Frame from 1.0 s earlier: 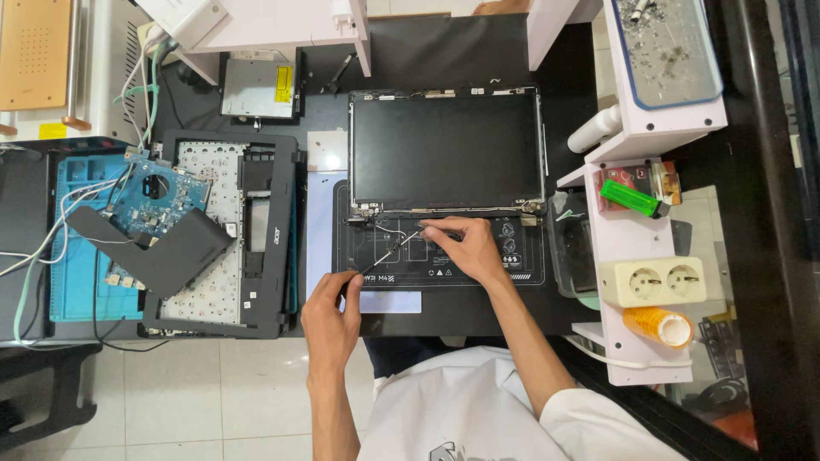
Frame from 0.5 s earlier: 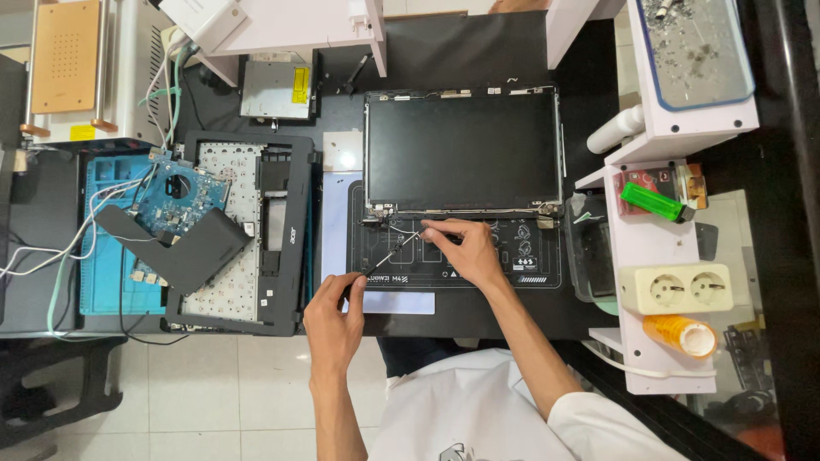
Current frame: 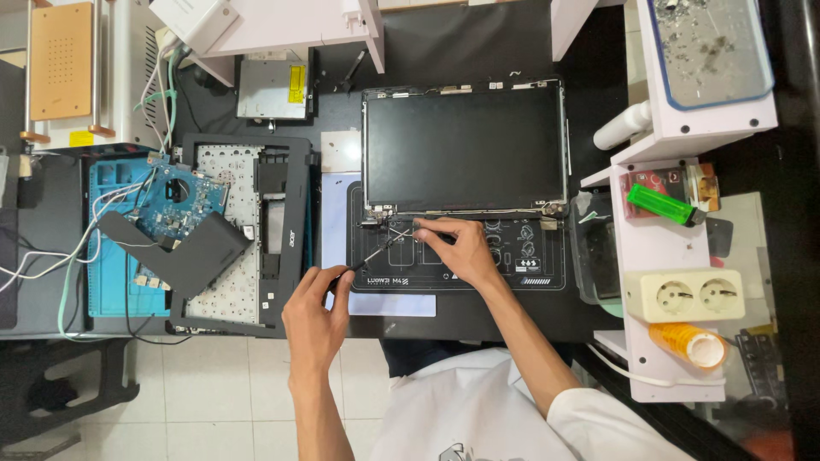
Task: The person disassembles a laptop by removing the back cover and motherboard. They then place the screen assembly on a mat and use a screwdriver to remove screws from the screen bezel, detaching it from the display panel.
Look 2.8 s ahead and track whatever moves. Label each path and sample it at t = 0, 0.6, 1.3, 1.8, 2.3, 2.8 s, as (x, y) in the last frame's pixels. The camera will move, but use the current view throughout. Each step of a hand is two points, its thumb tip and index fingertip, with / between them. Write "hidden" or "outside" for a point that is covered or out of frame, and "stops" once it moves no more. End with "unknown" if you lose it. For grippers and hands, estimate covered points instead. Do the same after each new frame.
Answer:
black-handled screwdriver: (365, 260) (332, 217) (350, 206) hidden hidden hidden
left hand: (348, 271)/(345, 269) (326, 222)/(321, 220) (345, 212)/(336, 209) (346, 211)/(351, 205) (355, 208)/(355, 199) (367, 199)/(351, 193)

